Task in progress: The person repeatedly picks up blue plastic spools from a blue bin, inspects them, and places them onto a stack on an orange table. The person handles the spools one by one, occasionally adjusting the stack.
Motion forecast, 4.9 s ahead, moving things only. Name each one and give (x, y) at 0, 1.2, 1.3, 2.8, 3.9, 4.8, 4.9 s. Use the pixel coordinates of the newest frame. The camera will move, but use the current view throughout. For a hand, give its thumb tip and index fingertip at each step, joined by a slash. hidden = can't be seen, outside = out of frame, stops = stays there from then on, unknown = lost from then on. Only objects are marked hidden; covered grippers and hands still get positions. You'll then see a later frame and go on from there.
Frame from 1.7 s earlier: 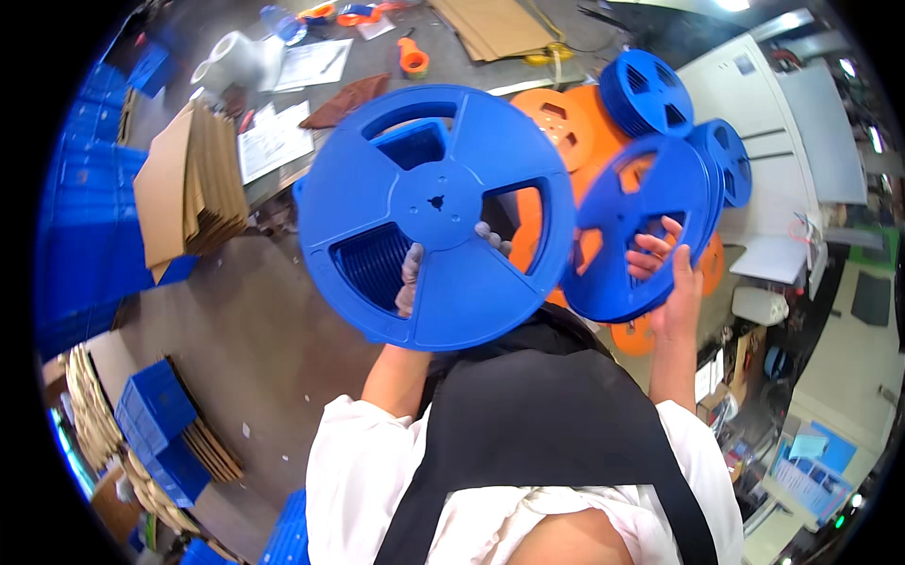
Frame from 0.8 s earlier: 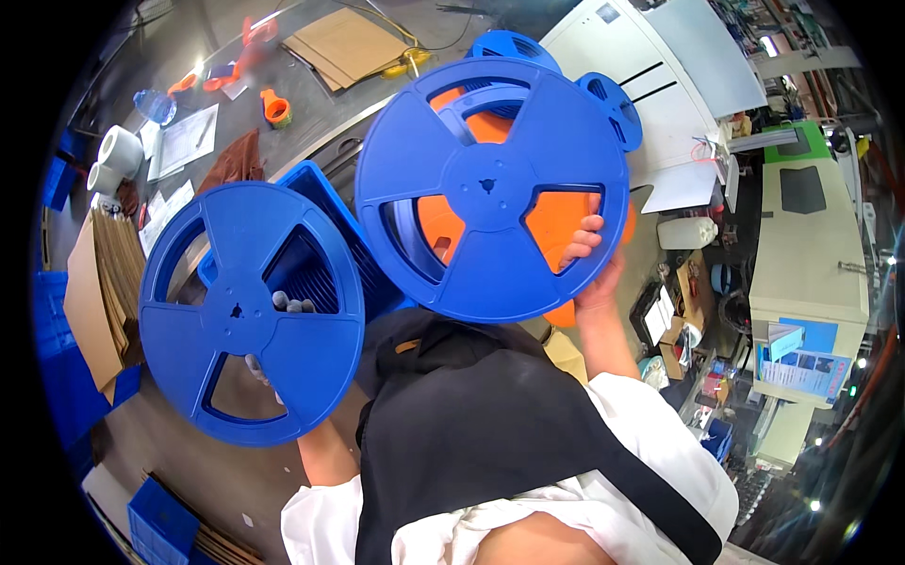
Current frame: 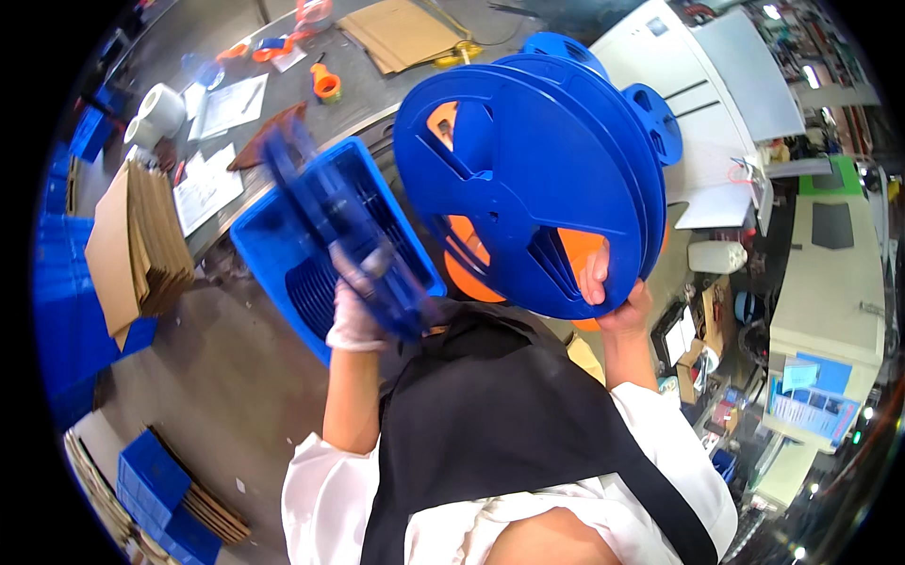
bunch of blue plastic spools: (344, 233) (334, 260) (332, 263) (346, 240) (399, 215) (320, 280) (316, 282)
bunch of blue plastic spools: (523, 188) (521, 179) (522, 174) (578, 177) hidden (523, 145) (516, 145)
left hand: (387, 255)/(378, 234) (357, 278)/(368, 250) (351, 282)/(368, 254) (318, 278)/(355, 240) (381, 263)/(392, 242) (321, 314)/(336, 288) (319, 312)/(334, 286)
right hand: (645, 287)/(599, 250) (666, 251)/(627, 205) (666, 244)/(628, 201) (696, 232)/(663, 189) (363, 374)/(329, 316) (652, 199)/(634, 178) (645, 194)/(624, 172)

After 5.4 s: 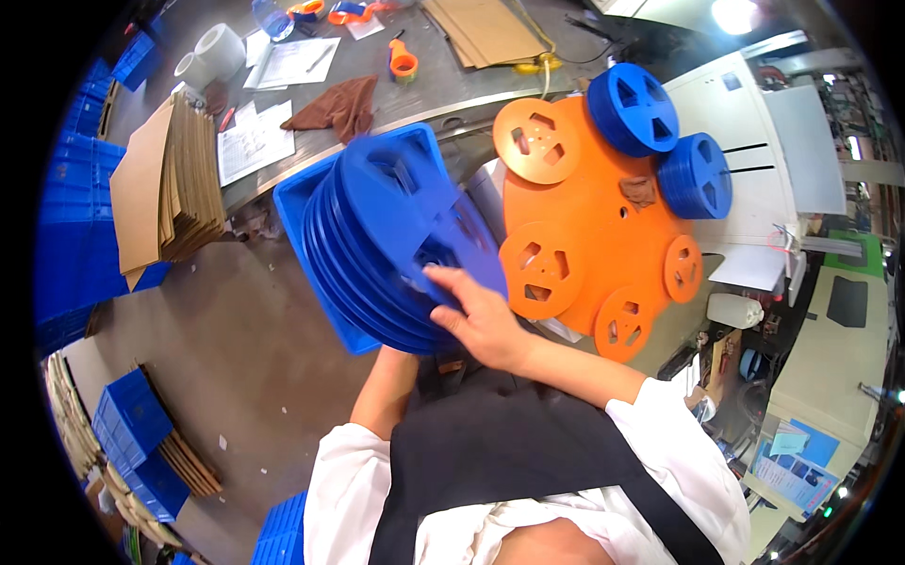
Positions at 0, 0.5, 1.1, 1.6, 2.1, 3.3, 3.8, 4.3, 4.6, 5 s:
bunch of blue plastic spools: (400, 243) (363, 267) (361, 230) (344, 283) stops
small stack of blue plastic spools: (700, 175) (700, 175) (700, 175) (700, 175) (700, 175) (679, 218) (577, 248) (556, 275) (575, 268) (591, 248)
left hand: (417, 273)/(431, 266) (371, 265)/(385, 256) (359, 226)/(368, 223) (364, 298)/(371, 299) (428, 315)/(423, 315) (426, 309)/(428, 301) (445, 225)/(426, 189) (558, 306)/(572, 261) (413, 262)/(396, 238) (550, 280)/(506, 230)
right hand: (437, 313)/(434, 271) (387, 258)/(384, 244) (380, 215)/(383, 206) (447, 312)/(443, 297) (623, 227)/(634, 218) (725, 245)/(712, 249) (683, 279)/(664, 291) (670, 282)/(643, 312) (693, 285)/(664, 304) (664, 292)/(612, 280)

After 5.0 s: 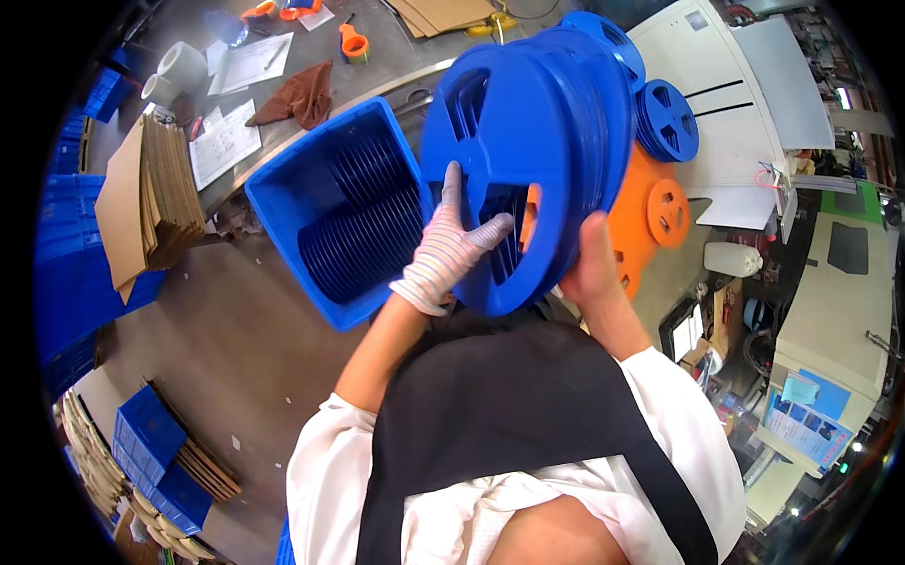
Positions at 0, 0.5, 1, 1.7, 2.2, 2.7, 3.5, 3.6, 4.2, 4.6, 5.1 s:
small stack of blue plastic spools: (523, 177) (546, 183) (560, 166) (542, 151) (552, 166) (582, 201) (565, 149) (527, 132) (590, 160) (594, 147) (570, 128)
bunch of blue plastic spools: hidden (330, 218) (324, 208) (351, 202) (353, 207) (336, 219) (321, 222) (373, 195) (370, 189) (352, 203) (297, 243)
left hand: (490, 218)/(447, 176) (314, 266)/(369, 228) (307, 262)/(348, 222) (390, 226)/(390, 202) (361, 246)/(402, 208) (325, 281)/(373, 225) (372, 238)/(397, 213) (418, 225)/(436, 212) (364, 231)/(421, 188) (334, 243)/(392, 200) (314, 271)/(336, 238)
right hand: (605, 209)/(548, 206) (646, 195)/(598, 197) (675, 194)/(650, 195) (641, 186)/(581, 180) (597, 192)/(563, 200) (665, 208)/(628, 198) (691, 214)/(618, 192) (615, 221)/(531, 194) (635, 180)/(615, 185) (702, 203)/(668, 190) (701, 199)/(662, 182)

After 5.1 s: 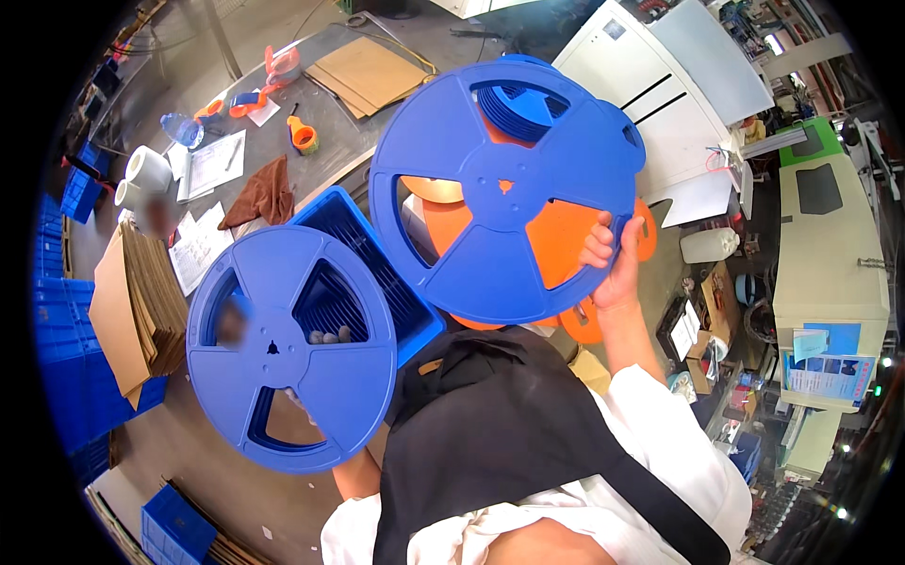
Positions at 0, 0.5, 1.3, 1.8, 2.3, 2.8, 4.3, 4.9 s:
small stack of blue plastic spools: (505, 189) (378, 243) hidden hidden hidden hidden hidden hidden
bunch of blue plastic spools: (287, 347) (307, 336) (360, 299) (361, 298) (342, 294) (329, 302) (338, 310) (318, 362)
left hand: (307, 370)/(321, 336) (318, 362)/(339, 333) (336, 323)/(363, 289) (334, 322)/(360, 286) (333, 327)/(356, 293) (350, 309)/(358, 290) (320, 359)/(343, 323) (323, 346)/(317, 339)
right hand: (642, 219)/(602, 216) (528, 243)/(499, 235) (334, 294)/(353, 264) (336, 277)/(329, 259) (462, 287)/(466, 281) (439, 313)/(426, 286) (397, 318)/(399, 247) (330, 350)/(336, 328)

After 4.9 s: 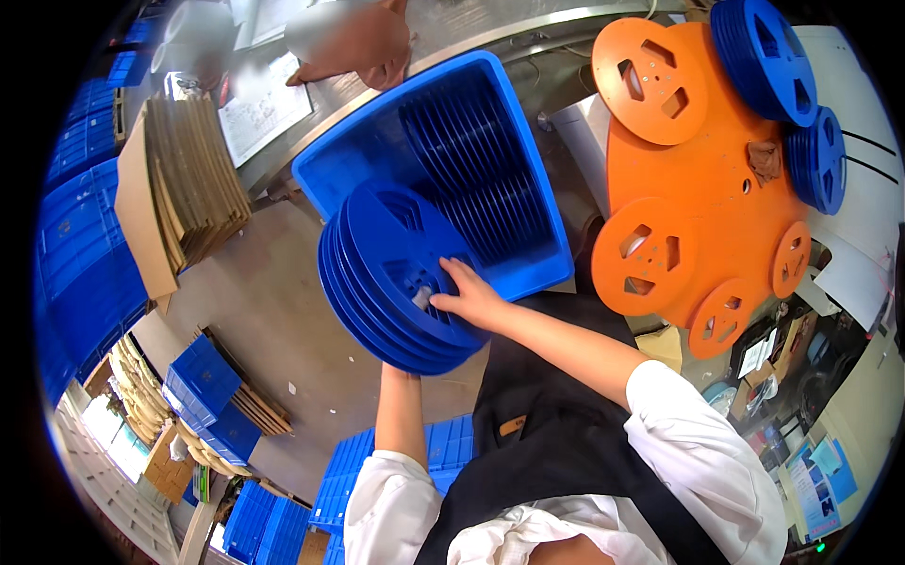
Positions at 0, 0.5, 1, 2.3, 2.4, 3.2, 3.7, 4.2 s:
bunch of blue plastic spools: (403, 275) (389, 216) (400, 257) (400, 257) (400, 257) (400, 257) hidden hidden
tall stack of blue plastic spools: (764, 61) (764, 61) (764, 61) (759, 52) (758, 51) (779, 181) (523, 450) (523, 510)
left hand: (422, 290)/(414, 269) (400, 221)/(393, 202) (403, 273)/(422, 272) (551, 356)/(543, 351) (553, 357)/(544, 351) (513, 339)/(504, 324) (335, 392)/(317, 361) (456, 432)/(410, 401)
right hand: (432, 299)/(443, 257) (410, 212)/(434, 202) (514, 287)/(515, 274) (761, 130)/(761, 117) (759, 130)/(759, 117) (827, 211)/(812, 188) (678, 490)/(655, 468) (659, 553)/(630, 533)

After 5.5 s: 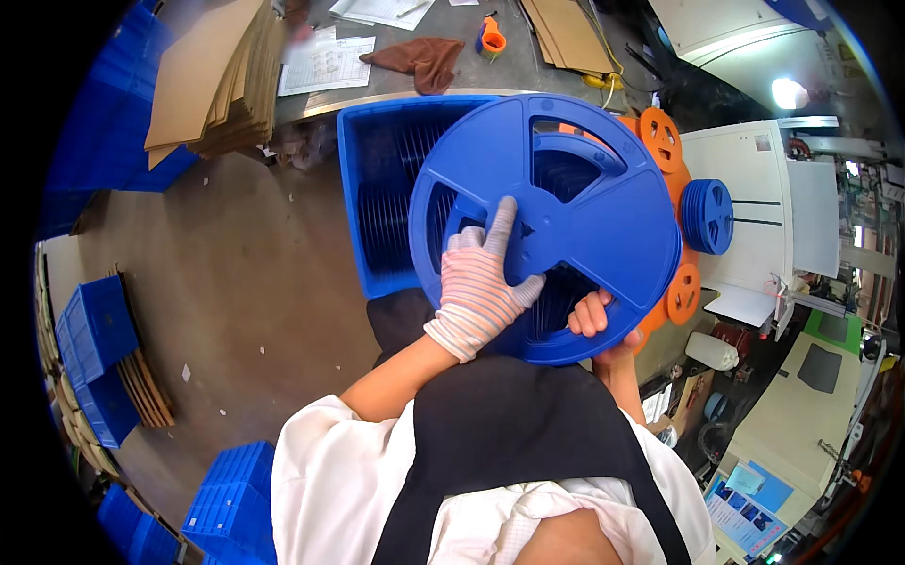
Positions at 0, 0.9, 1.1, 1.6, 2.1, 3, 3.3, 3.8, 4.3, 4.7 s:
tall stack of blue plastic spools: (540, 229) (575, 245) (564, 239) (581, 242) (576, 244) (592, 241) (588, 238) (574, 242) (559, 264) (559, 275)
few blue plastic spools: hidden (391, 191) (326, 191) (432, 232) (406, 194) (315, 198) (343, 199) (346, 200) (356, 198) (385, 183)
left hand: (532, 280)/(503, 198) (352, 225)/(425, 214) (293, 244)/(354, 195) (450, 233)/(440, 196) (409, 236)/(446, 216) (291, 249)/(338, 190) (356, 223)/(391, 206) (371, 236)/(390, 212) (370, 204)/(368, 202) (385, 187)/(394, 187)
right hand: (633, 335)/(604, 297) (668, 312)/(644, 298) (671, 316)/(644, 304) (670, 308)/(637, 286) (598, 282)/(577, 262) (677, 346)/(658, 336) (683, 336)/(662, 327) (681, 345)/(660, 340) (638, 321)/(618, 319) (627, 324)/(609, 322)

